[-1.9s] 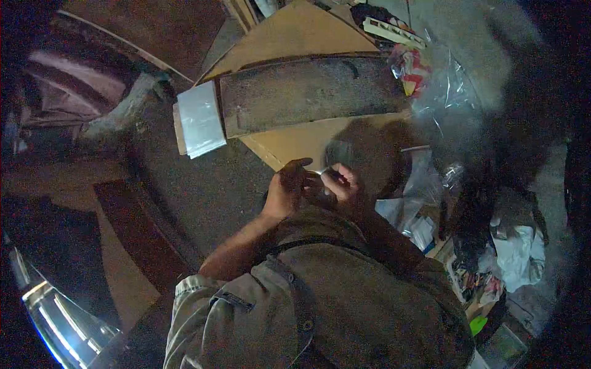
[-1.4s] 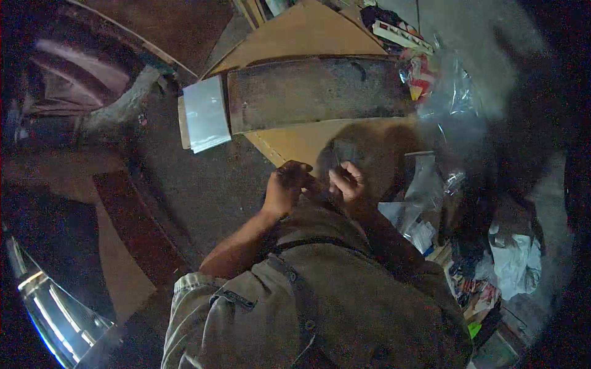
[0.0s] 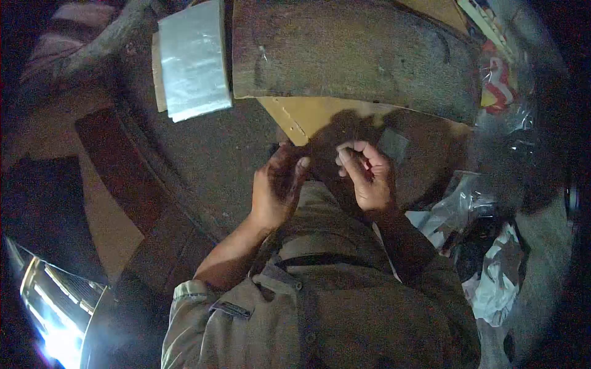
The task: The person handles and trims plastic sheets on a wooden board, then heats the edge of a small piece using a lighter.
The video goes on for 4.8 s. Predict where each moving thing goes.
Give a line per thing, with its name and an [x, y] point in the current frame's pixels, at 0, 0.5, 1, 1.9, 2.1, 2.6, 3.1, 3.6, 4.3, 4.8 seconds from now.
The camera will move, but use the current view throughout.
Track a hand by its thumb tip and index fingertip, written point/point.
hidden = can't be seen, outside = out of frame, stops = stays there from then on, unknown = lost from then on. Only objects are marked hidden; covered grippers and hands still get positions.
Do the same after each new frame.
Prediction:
dark curved coil piece: [449, 48] [449, 48] [449, 48] [449, 48] [449, 48] [449, 48] [449, 48] [447, 49] [343, 83] [341, 84]
left hand: [308, 160]/[308, 156] [295, 126]/[287, 77] [296, 132]/[283, 86] [327, 168]/[320, 128] [344, 162]/[329, 119] [354, 152]/[332, 101] stops
right hand: [345, 152]/[340, 148] [358, 130]/[360, 124] [372, 124]/[371, 119] [342, 128]/[345, 116] [340, 121]/[334, 107] [335, 140]/[338, 114] [431, 71]/[441, 67] [443, 53]/[454, 58] [360, 94]/[360, 85] [358, 94]/[356, 86]

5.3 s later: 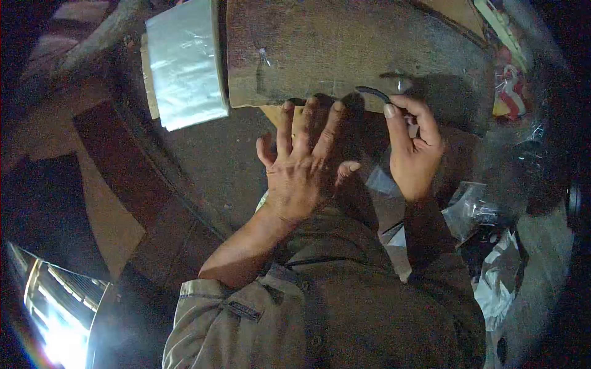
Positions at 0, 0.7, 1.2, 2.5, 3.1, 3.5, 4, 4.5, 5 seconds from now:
clear plastic sheet: [331, 66] [331, 66] [331, 66] [351, 116] [322, 266] [325, 303] [309, 324] [309, 309] [309, 325]
dark curved coil piece: [373, 91] [451, 71] [451, 76] stops
left hand: [356, 164]/[334, 109] [332, 179]/[304, 135] [305, 131]/[314, 125] [259, 167]/[300, 151] outside outside outside outside outside
right hand: [390, 110]/[393, 102] [457, 91]/[465, 86] [401, 167]/[409, 152] [344, 201]/[331, 199] [444, 347]/[431, 345] outside outside outside outside

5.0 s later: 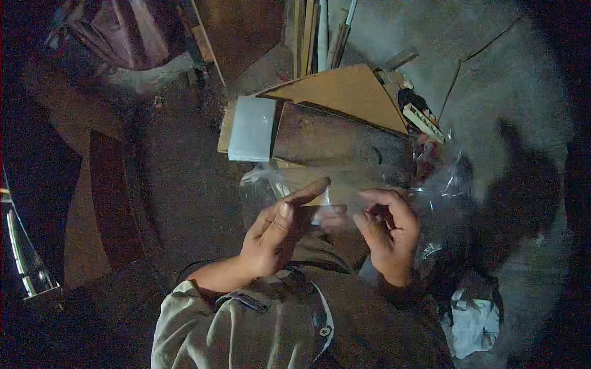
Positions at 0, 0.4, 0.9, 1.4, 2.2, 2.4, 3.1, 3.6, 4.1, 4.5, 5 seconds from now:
clear plastic sheet: [328, 196] [329, 198] [326, 200] [318, 193] [322, 205] [325, 204] [455, 156] [451, 196] [448, 199] [448, 194] hidden
left hand: [289, 205]/[322, 185] [290, 206]/[314, 192] [281, 206]/[315, 190] [267, 195]/[299, 179] [273, 199]/[307, 190] [275, 199]/[307, 188] [297, 192]/[325, 183] [307, 185]/[326, 182] [333, 184]/[338, 185] [333, 187]/[337, 189] [306, 192]/[316, 194]
right hand: [358, 212]/[364, 198] [352, 212]/[355, 210] [350, 209]/[353, 211] [361, 225]/[366, 219] [356, 208]/[355, 208] [355, 208]/[353, 207] [513, 131]/[507, 120] [479, 203]/[474, 203] [474, 226]/[476, 228] [430, 209]/[442, 200] [441, 217]/[448, 214]

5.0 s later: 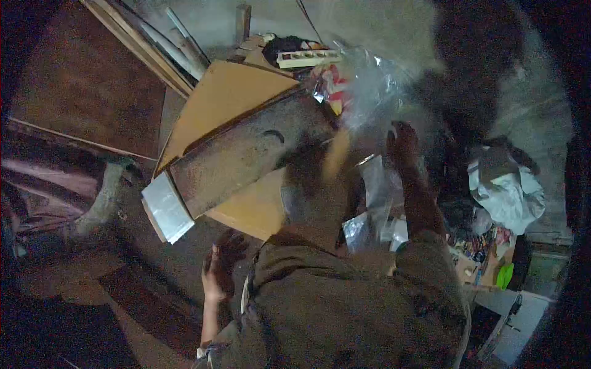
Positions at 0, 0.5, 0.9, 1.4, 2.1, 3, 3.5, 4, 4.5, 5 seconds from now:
dark curved coil piece: [275, 134] [275, 134] [275, 134] [275, 134] [275, 134] [275, 134] [275, 134] [272, 181] [269, 229] [272, 238]
blue lighter: hidden [414, 241] [414, 241] [414, 241] [414, 241] [343, 176] [283, 129] [261, 147] [249, 268] [275, 277]
left hand: [211, 246]/[228, 233] [213, 270]/[224, 255] [206, 280]/[221, 268] [196, 287]/[210, 274] [277, 269]/[282, 255] [292, 257]/[292, 242] [260, 255]/[268, 244] [257, 269]/[262, 255] [240, 281]/[246, 259] [247, 295]/[249, 288]
right hand: [390, 133]/[396, 124] [359, 215]/[364, 208] [340, 236]/[347, 228] [350, 235]/[361, 227] [408, 244]/[419, 248] [400, 198]/[387, 190] [275, 136]/[284, 123] [261, 149]/[268, 137] [253, 276]/[253, 268] [274, 264]/[268, 258]

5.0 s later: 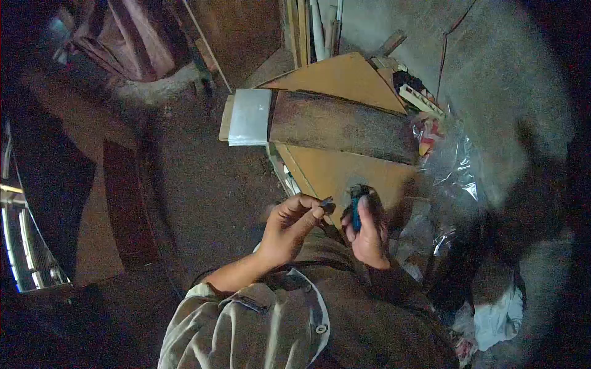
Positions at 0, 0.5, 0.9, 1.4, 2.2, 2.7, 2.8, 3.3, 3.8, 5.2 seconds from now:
dark curved coil piece: [325, 203] [320, 202] [320, 200] [318, 197] [318, 200] [317, 200] [317, 199] [316, 199] [315, 199] [320, 172]
blue lighter: [356, 209] [363, 217] [359, 227] [355, 223] [355, 223] [355, 224] [354, 223] [353, 223] [353, 223] [340, 177]
left hand: [319, 210]/[323, 206] [318, 219]/[321, 208] [321, 216]/[325, 204] [323, 212]/[327, 200] [327, 212]/[330, 203] [326, 212]/[329, 201] [324, 212]/[328, 201] [323, 212]/[325, 203] [325, 215]/[328, 202] [309, 160]/[316, 152]
right hand: [362, 198]/[351, 195] [375, 205]/[364, 196] [360, 207]/[351, 215] [355, 203]/[345, 209] [357, 200]/[347, 209] [357, 201]/[348, 211] [355, 201]/[347, 210] [355, 202]/[345, 209] [353, 203]/[346, 212] [345, 158]/[334, 165]

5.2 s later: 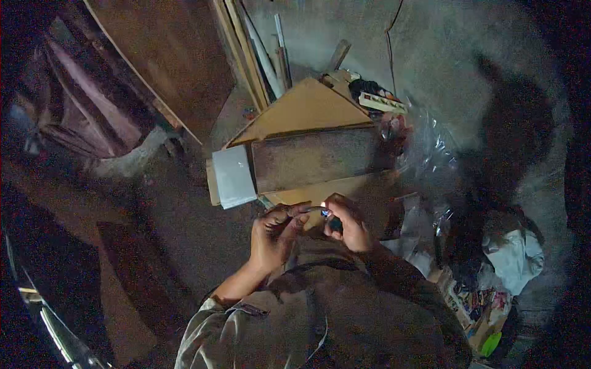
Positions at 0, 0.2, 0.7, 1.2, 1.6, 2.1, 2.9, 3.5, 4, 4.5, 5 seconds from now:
dark curved coil piece: [312, 208] [303, 199] [288, 192] [278, 188] [279, 186] [269, 185] [253, 189] [253, 190] [263, 199] [275, 206] [278, 202]
blue lighter: [332, 221] [326, 215] [310, 205] [305, 202] [304, 200] [295, 200] [278, 202] [309, 208] [346, 211] [354, 213] [357, 213]
left hand: [303, 217]/[307, 207] [292, 210]/[297, 201] [278, 200]/[283, 188] [270, 197]/[275, 184] [270, 194]/[276, 183] [261, 193]/[266, 183] [246, 199]/[250, 187] [243, 200]/[250, 192] [254, 202]/[265, 193] [265, 208]/[281, 197] [271, 202]/[285, 194]
right hand: [331, 203]/[324, 210] [325, 195]/[319, 204] [310, 185]/[303, 195] [302, 181]/[296, 191] [300, 181]/[296, 189] [292, 179]/[287, 189] [275, 183]/[272, 194] [315, 184]/[303, 197] [358, 187]/[345, 202] [365, 193]/[352, 204] [370, 195]/[362, 210]

